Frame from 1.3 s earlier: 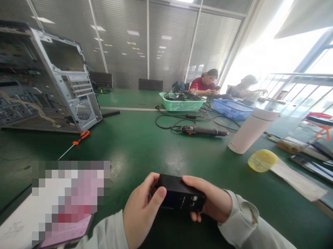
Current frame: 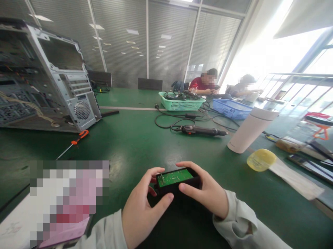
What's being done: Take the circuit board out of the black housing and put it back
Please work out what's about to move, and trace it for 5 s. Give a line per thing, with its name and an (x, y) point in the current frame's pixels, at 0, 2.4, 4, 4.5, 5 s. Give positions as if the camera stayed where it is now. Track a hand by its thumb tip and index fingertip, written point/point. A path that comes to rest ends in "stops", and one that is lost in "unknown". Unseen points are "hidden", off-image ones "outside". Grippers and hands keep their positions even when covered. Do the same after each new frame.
black plastic housing: (178, 183) (192, 176) hidden (332, 221) hidden
green circuit board with display: (175, 178) (154, 178) (152, 170) (151, 170) (159, 167)
left hand: (167, 193)/(165, 174) (150, 168)/(160, 179) (148, 170)/(158, 169) (147, 170)/(158, 172) (162, 176)/(159, 167)
right hand: (178, 183)/(176, 166) (191, 156)/(183, 168) unknown

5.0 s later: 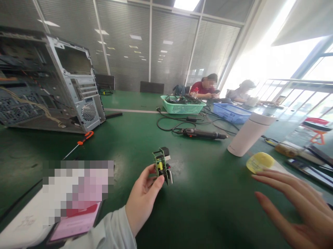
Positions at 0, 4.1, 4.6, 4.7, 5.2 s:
green circuit board with display: (163, 167) hidden hidden hidden (206, 175)
left hand: (166, 175)/(163, 167) (161, 190)/(167, 186) (161, 190)/(167, 188) (161, 190)/(167, 188) (162, 190)/(162, 172)

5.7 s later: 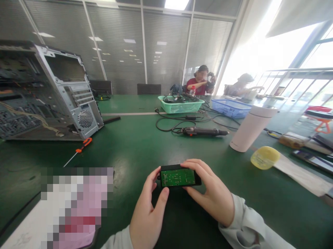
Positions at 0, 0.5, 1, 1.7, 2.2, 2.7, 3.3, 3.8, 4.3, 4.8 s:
black plastic housing: (179, 176) (185, 179) (183, 180) (193, 203) (186, 184) (188, 183) (193, 186) (198, 218) (201, 195) (199, 167)
green circuit board with display: (178, 178) (180, 174) (178, 179) (184, 205) (184, 193) (184, 181) (182, 184) (180, 196) (161, 186) (160, 185)
left hand: (165, 186)/(160, 170) (168, 189)/(163, 169) (168, 191)/(166, 177) (172, 188)/(170, 204) (177, 195)/(170, 180) (173, 193)/(169, 185) (172, 189)/(171, 189) (177, 197)/(178, 194) (156, 183)/(167, 186) (153, 182)/(166, 184)
right hand: (189, 183)/(182, 168) (188, 181)/(186, 166) (188, 185)/(185, 171) (185, 179)/(191, 205) (187, 167)/(182, 175) (186, 184)/(187, 168) (185, 184)/(185, 172) (183, 188)/(183, 187) (191, 170)/(194, 175) (200, 162)/(186, 170)

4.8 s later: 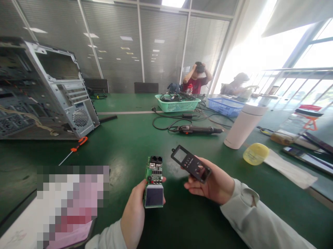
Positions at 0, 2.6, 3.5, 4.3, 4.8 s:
black plastic housing: (191, 163) (318, 204) stops
green circuit board with display: (155, 182) (159, 183) (165, 194) (175, 167) (188, 172)
left hand: (148, 179)/(161, 181) (148, 177)/(154, 178) (168, 196)/(168, 185) (171, 198)/(157, 167) (164, 193)/(164, 173)
right hand: (194, 159)/(180, 167) (221, 194)/(213, 179) (169, 198)/(164, 180) (178, 178)/(180, 165) (188, 163)/(178, 175)

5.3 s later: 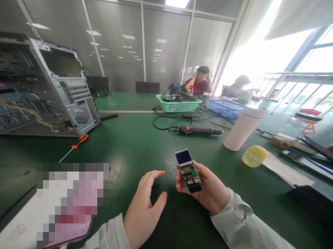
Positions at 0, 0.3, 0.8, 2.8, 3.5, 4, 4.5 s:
black plastic housing: (312, 204) (312, 204) (312, 204) hidden hidden (201, 185) (171, 179)
green circuit board with display: (188, 171) (177, 182) (177, 183) hidden hidden (201, 183) (174, 174)
left hand: (161, 191)/(164, 174) (166, 186)/(169, 186) (168, 188)/(170, 192) (161, 189)/(168, 188) (161, 190)/(168, 188) (165, 196)/(162, 166) (162, 188)/(161, 169)
right hand: (190, 162)/(176, 169) (183, 171)/(174, 188) (180, 172)/(173, 191) unknown

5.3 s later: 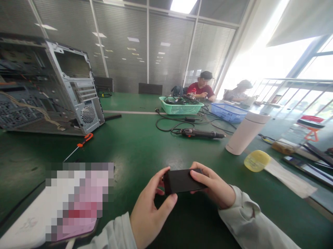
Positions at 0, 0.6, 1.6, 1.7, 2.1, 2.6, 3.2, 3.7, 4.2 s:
black plastic housing: (185, 181) (186, 190) (185, 187) (184, 186) (186, 186) (187, 187) (188, 193) (193, 207) (196, 204)
green circuit board with display: (179, 182) (180, 188) (179, 190) (180, 189) (184, 184) (185, 186) (183, 183) (177, 194) (166, 184)
left hand: (172, 193)/(169, 170) (162, 178)/(167, 193) (162, 180)/(169, 179) (166, 183)/(170, 177) (173, 198)/(173, 182) (176, 193)/(174, 185) (172, 183)/(169, 186) (176, 192)/(179, 190) (157, 177)/(165, 188)
right hand: (189, 171)/(192, 176) (187, 175)/(195, 204) (186, 169)/(188, 190) (187, 166)/(186, 181) (183, 192)/(182, 169) (183, 197)/(182, 178) (185, 189)/(184, 180) (186, 189)/(182, 183) (190, 183)/(185, 167)

